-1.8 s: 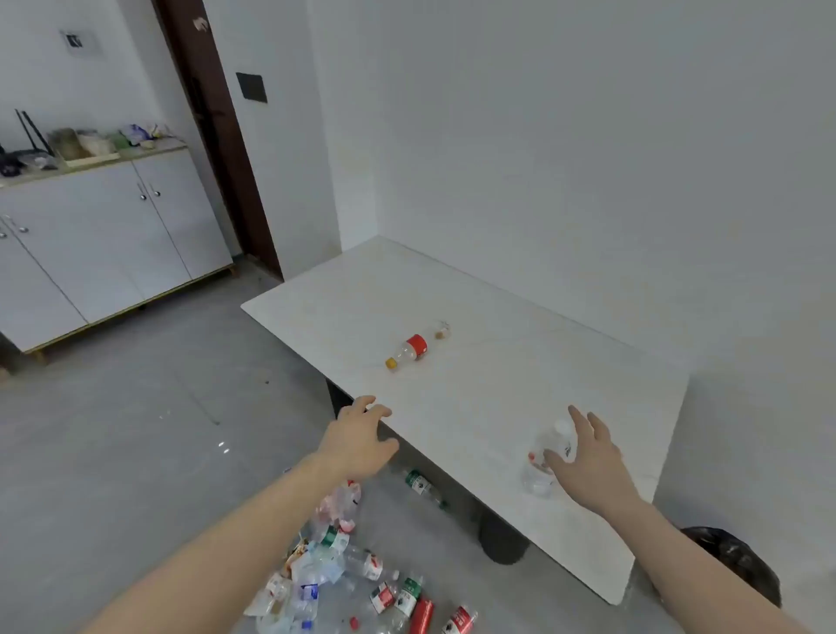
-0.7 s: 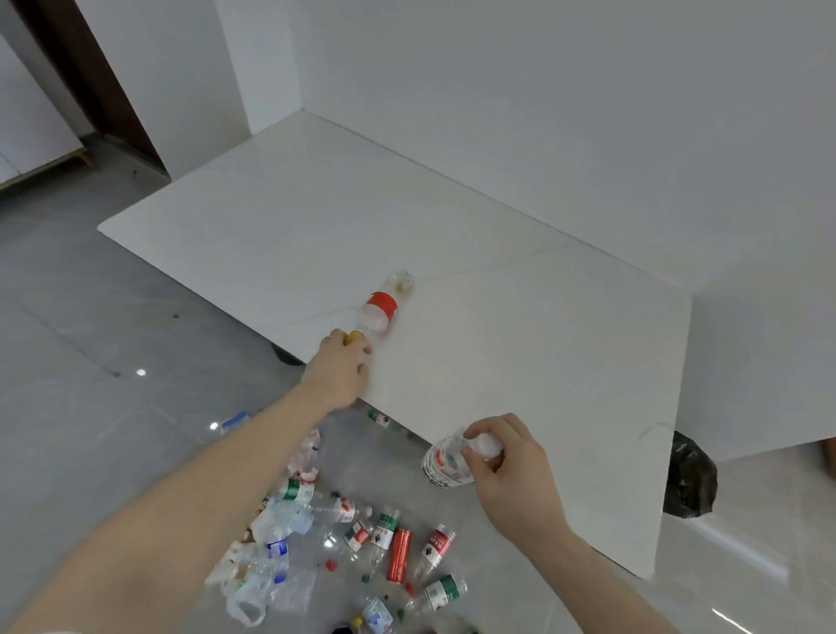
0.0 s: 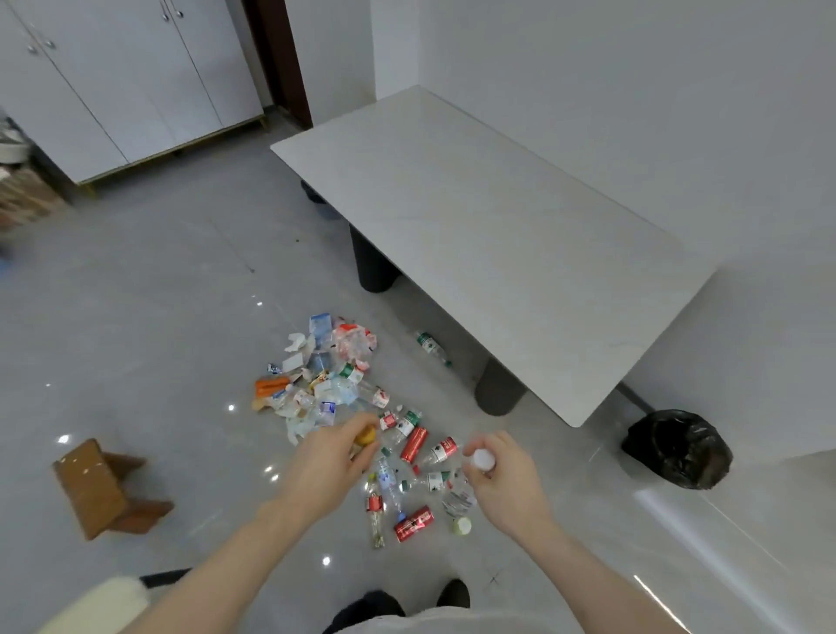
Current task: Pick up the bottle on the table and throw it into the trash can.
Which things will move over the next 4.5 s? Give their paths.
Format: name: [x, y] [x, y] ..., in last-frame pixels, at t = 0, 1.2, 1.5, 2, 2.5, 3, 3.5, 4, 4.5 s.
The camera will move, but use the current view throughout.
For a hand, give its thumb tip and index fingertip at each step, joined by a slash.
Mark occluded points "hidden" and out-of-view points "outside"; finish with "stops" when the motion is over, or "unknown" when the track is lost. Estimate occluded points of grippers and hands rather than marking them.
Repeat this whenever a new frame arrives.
clear bottle with red label and yellow cap: [367, 437] [634, 609] [702, 534] [794, 449] [749, 422] [693, 444] [681, 448] [668, 451] [667, 455]
clear bottle with white cap and red-white label: [465, 486] outside [796, 588] outside [766, 438] [706, 458] [696, 459] [672, 455] [662, 448]
black trash bag: [679, 448] [679, 448] [679, 448] [679, 448] [679, 448] [679, 448] [679, 448] [679, 448] [668, 431]
left hand: [378, 445]/[379, 433] [664, 627]/outside [735, 548]/[734, 560] [829, 445]/[804, 445] [769, 419]/[750, 416] [708, 442]/[693, 434] [693, 443]/[682, 438] [680, 446]/[670, 440] [671, 455]/[666, 447]
right hand: [469, 467]/[466, 459] outside outside outside [806, 445]/[805, 440] [733, 457]/[730, 454] [716, 454]/[715, 451] [695, 448]/[688, 444] [694, 441]/[696, 432]

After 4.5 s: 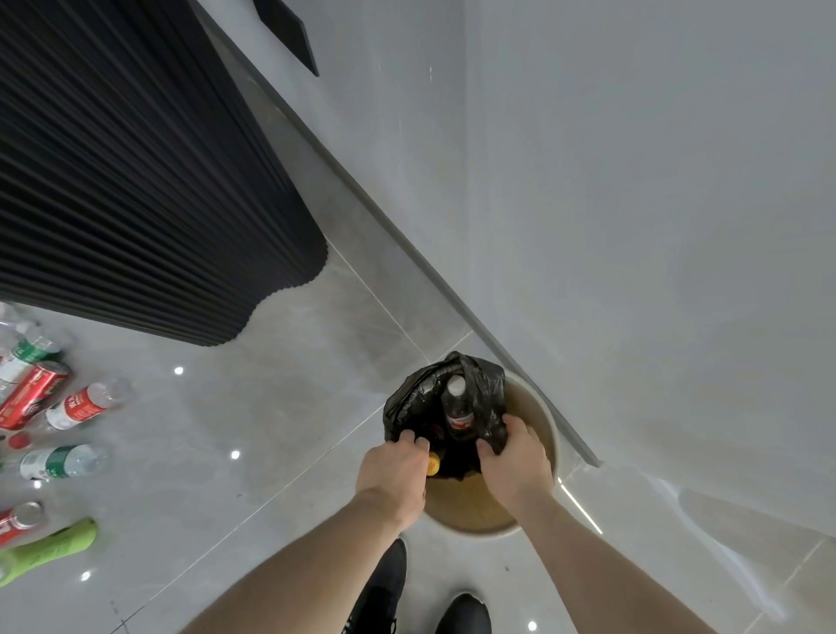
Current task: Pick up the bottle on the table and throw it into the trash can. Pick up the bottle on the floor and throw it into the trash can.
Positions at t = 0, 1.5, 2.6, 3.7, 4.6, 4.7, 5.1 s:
clear bottle with red label and yellow cap: [432, 457] [475, 491] stops
black trash bag: [444, 408] [481, 480] [469, 485] [472, 486] [488, 423] stops
left hand: [415, 471]/[419, 447] [447, 550]/[450, 534] [426, 461]/[407, 449] [417, 409]/[417, 432] [306, 606]/[300, 530] outside/[203, 615] outside
right hand: [483, 439]/[507, 413] [636, 558]/[610, 536] [531, 456]/[540, 426] [552, 437]/[548, 451] [508, 563]/[531, 507] [448, 632]/[471, 548] outside

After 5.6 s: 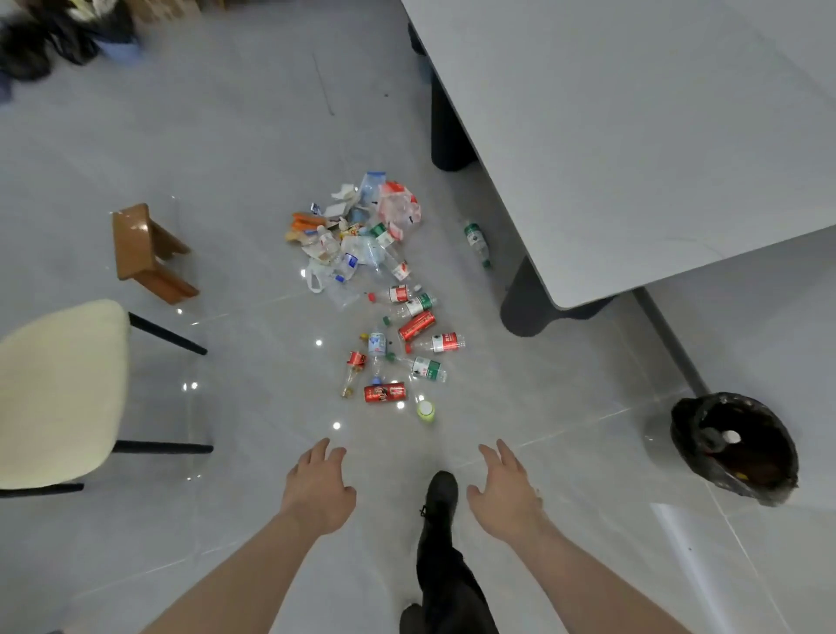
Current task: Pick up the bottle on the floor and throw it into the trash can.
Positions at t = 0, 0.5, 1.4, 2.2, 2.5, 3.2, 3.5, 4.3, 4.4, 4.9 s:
clear bottle with white and orange-red label: hidden hidden hidden [324, 228] [324, 228] [322, 237] [316, 233] [265, 166] [273, 180] [348, 320]
clear bottle with red label and yellow cap: [354, 367] [354, 367] [354, 367] [354, 367] [354, 367] [336, 317] [331, 315] [325, 237] [329, 252] [424, 402]
left hand: [348, 482]/[340, 442] [231, 376]/[231, 342] [233, 226]/[250, 210] [305, 229]/[326, 217] [315, 243]/[336, 235] [313, 241]/[317, 232] [306, 238]/[309, 226] [246, 173]/[252, 161] [248, 186]/[257, 171] [309, 312]/[328, 310]
right hand: [474, 482]/[485, 442] [338, 388]/[357, 352] [297, 274]/[326, 261] [361, 253]/[380, 245] [365, 281]/[372, 264] [329, 304]/[347, 297] [321, 300]/[334, 300] [288, 217]/[327, 232] [293, 235]/[326, 253] [413, 420]/[445, 425]

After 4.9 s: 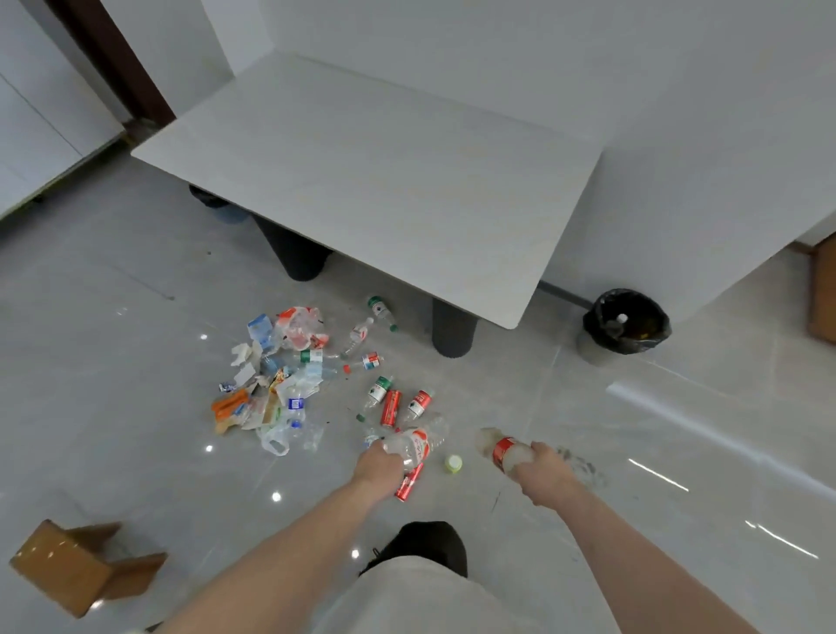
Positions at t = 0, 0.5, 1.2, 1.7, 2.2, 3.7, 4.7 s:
clear bottle with white and orange-red label: [414, 444] [551, 370] [705, 291] [670, 276] [641, 298] hidden hidden
clear bottle with red label and yellow cap: [503, 451] [662, 352] [803, 268] [725, 241] [677, 275] [799, 323] hidden
left hand: [388, 463]/[389, 451] [540, 381]/[521, 368] [686, 290]/[684, 288] [670, 279]/[666, 280] [653, 309]/[644, 305] [683, 547]/[625, 526] outside/[270, 607]
right hand: [518, 466]/[527, 453] [668, 377]/[666, 363] [797, 282]/[781, 279] [718, 262]/[715, 264] [680, 298]/[668, 296] [704, 435]/[653, 410] [395, 515]/[385, 477]

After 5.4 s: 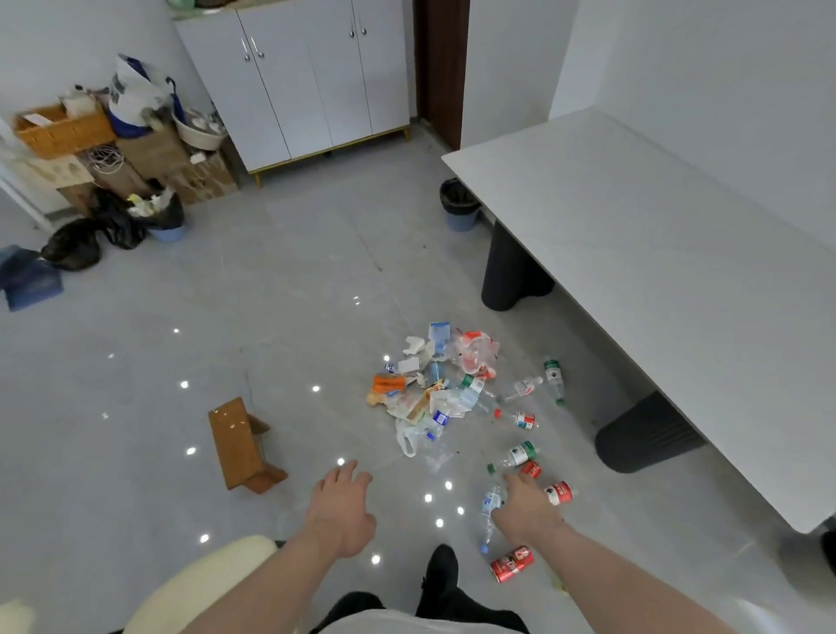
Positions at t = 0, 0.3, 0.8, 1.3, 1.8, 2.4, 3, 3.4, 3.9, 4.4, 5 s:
clear bottle with dark blue label: [439, 420] [439, 420] [439, 420] [439, 420] [440, 417] [444, 401] [449, 402] [451, 403] [438, 401] [400, 398] [426, 469]
pale blue bottle with light label: hidden hidden [467, 397] [467, 397] [467, 397] [467, 397] [467, 397] [467, 395] [443, 385] [404, 383] [420, 445]
tall clear bottle with blue cap and picture label: [490, 512] [490, 512] [490, 512] [490, 512] [478, 504] [480, 459] [481, 463] [478, 460] [472, 453] [459, 487] [493, 588]
clear bottle with green and white label: [516, 456] [516, 456] [516, 456] [516, 456] [516, 456] [516, 456] [516, 456] [511, 449] [499, 427] [490, 447] [526, 515]
left hand: [368, 512]/[367, 470] [364, 442]/[368, 413] [378, 373]/[387, 361] [430, 417]/[436, 412] [444, 428]/[436, 419] [440, 407]/[443, 395] [439, 404]/[444, 395] [443, 405]/[451, 395] [432, 407]/[426, 396] [397, 410]/[386, 403] [422, 500]/[412, 474]
right hand: [500, 513]/[506, 478] [475, 456]/[485, 425] [456, 418]/[477, 405] [472, 466]/[491, 460] [470, 500]/[486, 501] [472, 446]/[479, 454] [473, 451]/[480, 451] [472, 447]/[476, 452] [466, 433]/[474, 443] [442, 460]/[461, 474] [468, 582]/[494, 576]

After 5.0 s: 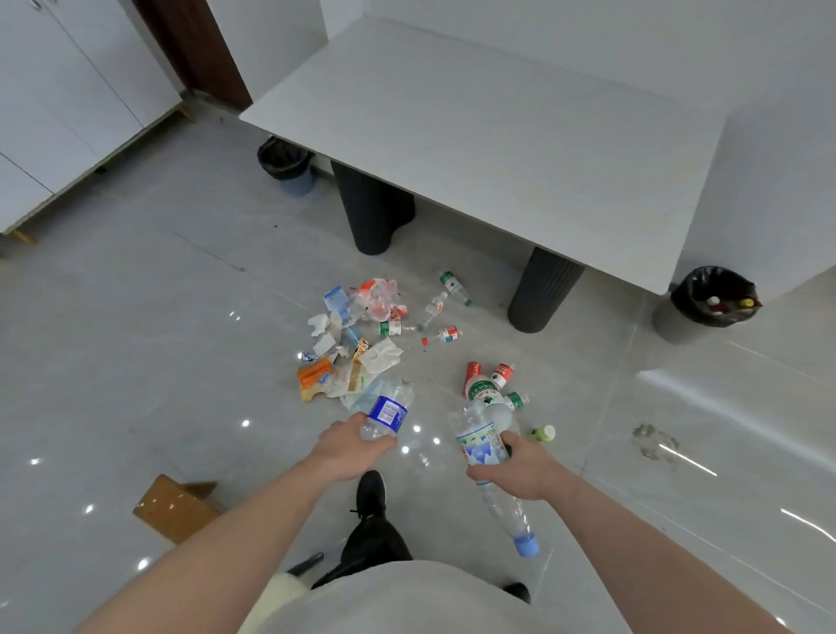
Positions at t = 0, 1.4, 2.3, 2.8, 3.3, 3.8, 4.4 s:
clear bottle with dark blue label: [388, 412] outside outside [826, 228] [755, 259] [755, 258] [720, 277]
pale blue bottle with light label: [372, 396] [823, 333] outside [815, 216] [748, 252] [746, 241] [746, 241]
tall clear bottle with blue cap and picture label: [491, 467] outside outside outside [786, 273] [802, 277] [762, 281]
clear bottle with green and white label: [487, 396] outside outside [835, 218] [761, 252] [757, 249] hidden
left hand: [399, 437]/[378, 425] outside/[831, 384] outside outside/[803, 251] [771, 268]/[752, 283] [768, 270]/[757, 282] [726, 280]/[707, 294]
right hand: [471, 474]/[487, 457] outside outside outside [778, 267]/[772, 273] [791, 274]/[790, 277] [763, 281]/[764, 278]

